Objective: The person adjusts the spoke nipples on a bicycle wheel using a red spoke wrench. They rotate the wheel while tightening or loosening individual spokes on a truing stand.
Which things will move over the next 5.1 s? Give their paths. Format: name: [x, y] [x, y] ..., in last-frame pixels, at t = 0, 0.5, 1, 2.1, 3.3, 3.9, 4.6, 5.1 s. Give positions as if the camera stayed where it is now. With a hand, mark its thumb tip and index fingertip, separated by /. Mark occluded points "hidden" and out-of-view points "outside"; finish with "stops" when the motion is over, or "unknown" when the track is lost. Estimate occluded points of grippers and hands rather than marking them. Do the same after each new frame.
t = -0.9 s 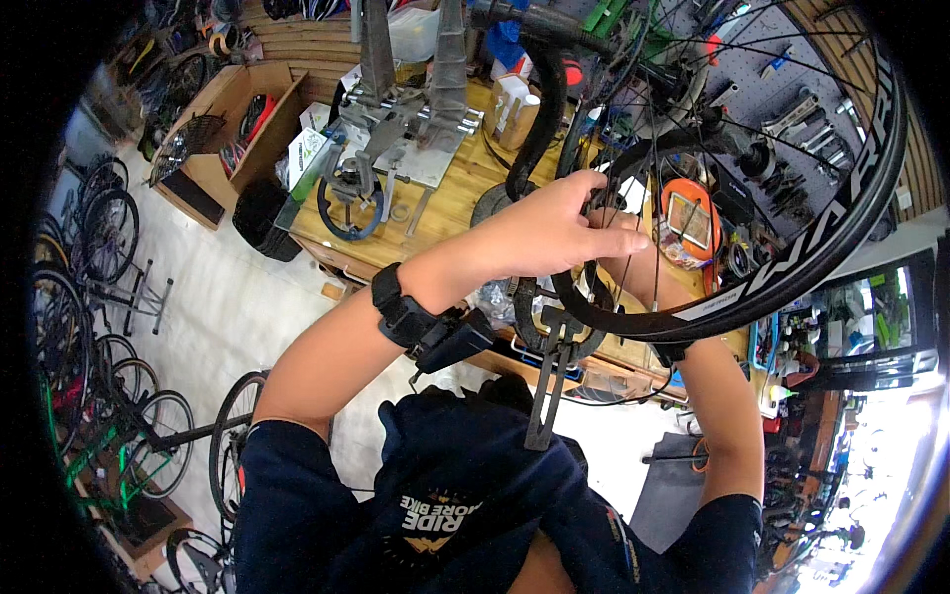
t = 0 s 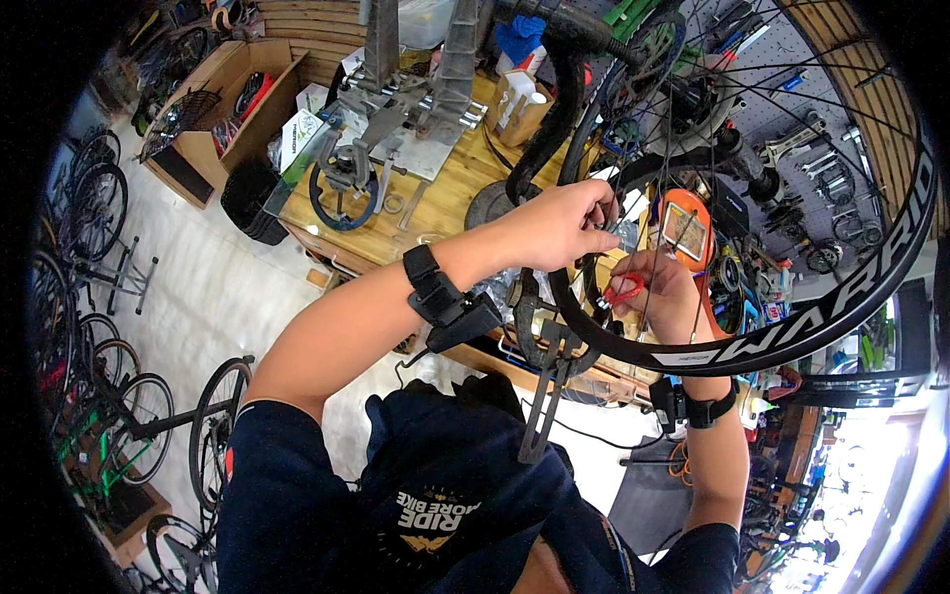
black spoked bicycle wheel: [727, 148] [729, 156] [726, 155] [730, 155] [740, 157] [731, 154] [607, 108] [811, 195]
red spoke wrench: [623, 290] [624, 290] [623, 282] [597, 278] [603, 267] [591, 268] [588, 282] hidden
left hand: [610, 245]/[605, 220] [605, 246]/[602, 221] [609, 248]/[600, 228] [628, 257]/[616, 241] [618, 254]/[611, 239] [614, 249]/[610, 237] [605, 247]/[603, 237] [730, 329]/[745, 237]
right hand: [617, 283]/[615, 273] [619, 290]/[617, 278] [617, 278]/[617, 272] [589, 296]/[594, 273] [576, 264]/[576, 250] [575, 283]/[564, 266] [582, 297]/[568, 296] [730, 214]/[704, 258]

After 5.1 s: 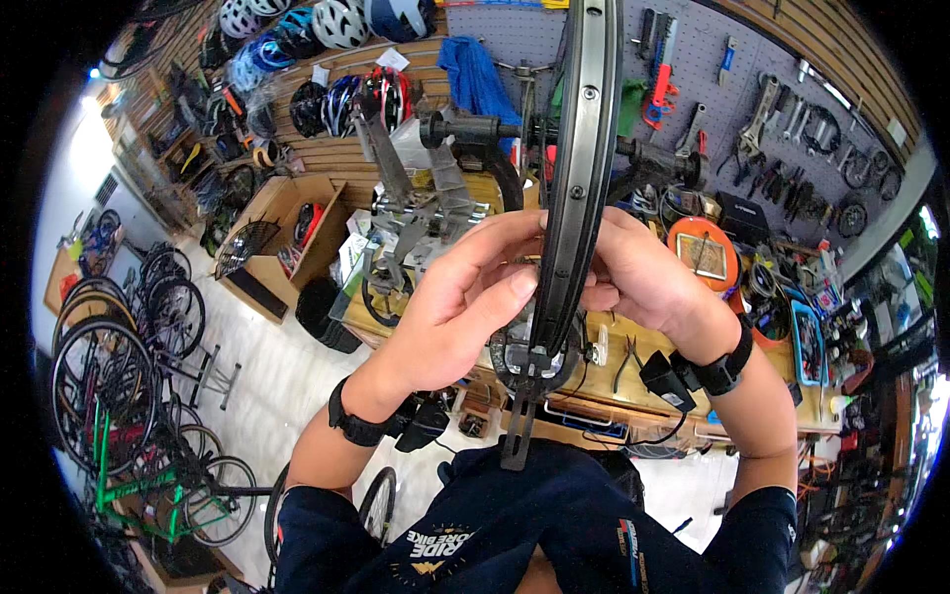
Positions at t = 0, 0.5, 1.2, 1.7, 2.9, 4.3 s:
black spoked bicycle wheel: [576, 156] [578, 158] [539, 155] [504, 168] [634, 163] [629, 170]
red spoke wrench: hidden hidden [557, 280] [540, 311] hidden [635, 341]
left hand: [533, 284]/[550, 220] [549, 309]/[546, 227] [538, 359]/[530, 286] [493, 306]/[494, 259] [559, 273]/[551, 256] [570, 290]/[554, 276]
right hand: [552, 211]/[551, 252] [555, 214]/[554, 252] [523, 297]/[538, 324] [536, 320]/[522, 317] [640, 361]/[633, 353] [628, 346]/[624, 335]

